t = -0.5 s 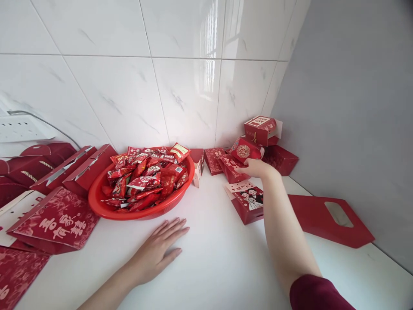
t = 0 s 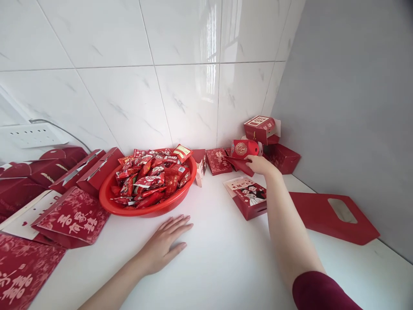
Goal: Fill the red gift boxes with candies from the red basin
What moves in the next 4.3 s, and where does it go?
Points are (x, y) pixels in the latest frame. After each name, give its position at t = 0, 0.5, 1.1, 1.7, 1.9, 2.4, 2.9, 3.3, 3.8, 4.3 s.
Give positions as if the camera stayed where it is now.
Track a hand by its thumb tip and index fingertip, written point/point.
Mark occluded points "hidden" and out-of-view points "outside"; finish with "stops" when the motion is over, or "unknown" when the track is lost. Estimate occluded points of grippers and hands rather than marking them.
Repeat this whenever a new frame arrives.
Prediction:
red floral gift box with white flap: (240, 165) (231, 169) (171, 272) (180, 246) (183, 248) (185, 245) (179, 248) (171, 249) stops
red gift box with round gold emblem: (246, 149) (253, 163) (268, 195) stops
left hand: (184, 243)/(194, 226) (182, 240)/(191, 227) (161, 227)/(174, 223) (166, 228)/(173, 233) (167, 235)/(168, 241) (169, 228)/(169, 241) (154, 237)/(141, 254) (122, 198)/(127, 194) (118, 205)/(122, 207) (124, 210)/(139, 202)
right hand: (245, 163)/(244, 162) (244, 155)/(243, 162) (196, 199)/(193, 204) (192, 213)/(178, 217) (187, 223)/(180, 228) (190, 215)/(191, 224) unknown

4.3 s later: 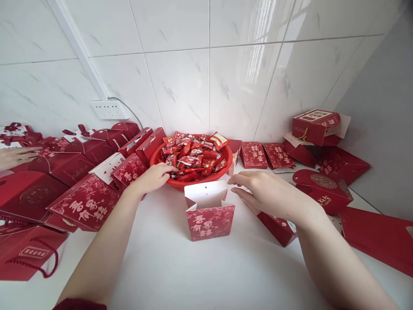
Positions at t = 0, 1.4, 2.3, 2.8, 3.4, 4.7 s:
left hand: (168, 175)/(179, 173) (174, 178)/(175, 181) (204, 199)/(204, 196) (200, 213)/(205, 204) (202, 216)/(206, 213) (202, 209)/(195, 211)
right hand: (238, 188)/(232, 189) (238, 183)/(236, 185) (221, 197)/(215, 196) (219, 200)/(213, 206) (212, 155)/(217, 164) (200, 152)/(196, 156)

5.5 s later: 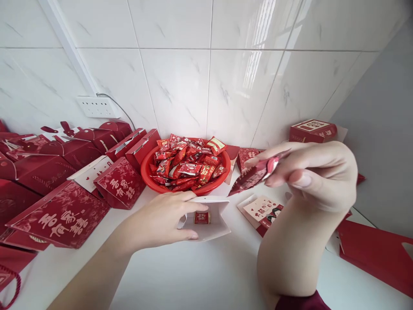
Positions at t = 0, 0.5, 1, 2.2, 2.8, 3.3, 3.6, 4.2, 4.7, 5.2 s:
red floral gift box with white flap: (208, 220) (199, 217) (187, 222) (195, 221) (201, 227) (192, 211) stops
dark red candy packet: (257, 174) (249, 176) (194, 213) (197, 224) (197, 224) hidden hidden hidden hidden hidden
red candy packet with white round label: hidden hidden hidden hidden hidden hidden hidden (197, 150) (183, 175) (184, 177)
left hand: (198, 235)/(208, 210) (190, 230)/(204, 211) (190, 228)/(202, 213) (185, 228)/(214, 203) (195, 240)/(223, 225) (185, 177)/(189, 171) (189, 185)/(192, 184) (178, 167)/(181, 170) (180, 175)/(178, 180) (179, 174)/(179, 178)
right hand: (291, 179)/(277, 181) (281, 179)/(270, 181) (210, 219)/(205, 231) (201, 171)/(194, 169) (195, 173)/(197, 163) (200, 174)/(193, 174) (193, 173)/(195, 171) (204, 147)/(207, 145) (188, 172)/(191, 176) (186, 172)/(188, 176)

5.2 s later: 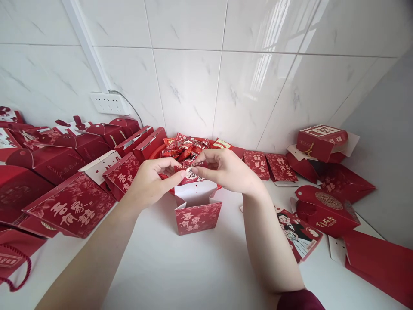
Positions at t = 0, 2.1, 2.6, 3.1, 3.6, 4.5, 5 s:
red-orange candy packet with black lettering: hidden hidden (175, 154) (162, 134) (200, 154) hidden hidden
right hand: (194, 169)/(196, 173) (230, 148)/(226, 154) (229, 148)/(226, 155) (217, 151)/(216, 157) (209, 149)/(214, 154) (223, 156)/(214, 156) (220, 155)/(215, 160)

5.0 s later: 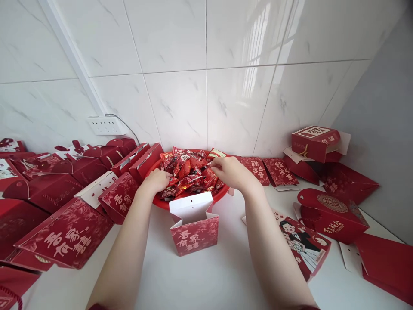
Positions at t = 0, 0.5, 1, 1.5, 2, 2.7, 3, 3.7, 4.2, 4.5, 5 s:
shiny red and gold candy packet: hidden hidden (197, 167) (189, 177) (189, 196) (189, 168) (188, 166) (187, 164) (186, 167) (187, 166) (208, 159)
left hand: (173, 177)/(173, 175) (168, 170)/(167, 174) (188, 170)/(183, 179) (189, 179)/(186, 185) (189, 177)/(179, 188) (190, 180)/(187, 184) (191, 175)/(193, 175) (190, 172)/(190, 173) (187, 175)/(188, 177) (190, 177)/(192, 176) (196, 239)/(204, 221)
right hand: (215, 169)/(210, 173) (219, 168)/(214, 173) (191, 171)/(196, 173) (193, 175)/(196, 173) (200, 196)/(200, 197) (191, 182)/(197, 184) (191, 180)/(196, 182) (198, 162)/(208, 172) (196, 167)/(203, 176) (197, 167)/(207, 177) (221, 159)/(229, 169)

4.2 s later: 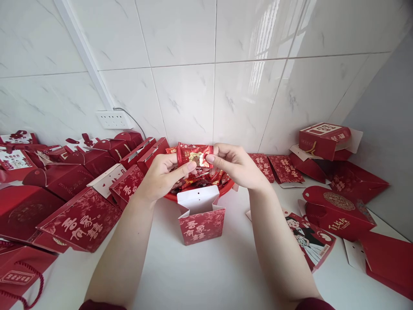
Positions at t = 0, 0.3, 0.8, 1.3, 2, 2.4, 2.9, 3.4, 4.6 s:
red floral gift box with white flap: (201, 217) (201, 217) (205, 219) (212, 239) (207, 232) (204, 228) (203, 227) hidden (198, 223)
shiny red and gold candy packet: (196, 158) (196, 157) (217, 150) (220, 176) (208, 190) (210, 195) (209, 195) (209, 194) hidden
left hand: (196, 165)/(196, 168) (198, 167)/(200, 167) (204, 226)/(211, 210) (204, 270)/(226, 229) unknown
right hand: (206, 158)/(212, 166) (207, 157)/(216, 168) (231, 150)/(238, 161) (238, 177)/(240, 181) (227, 187)/(231, 192) (223, 188)/(225, 189) (222, 185)/(224, 189) (221, 185)/(223, 188) (192, 196)/(194, 201)

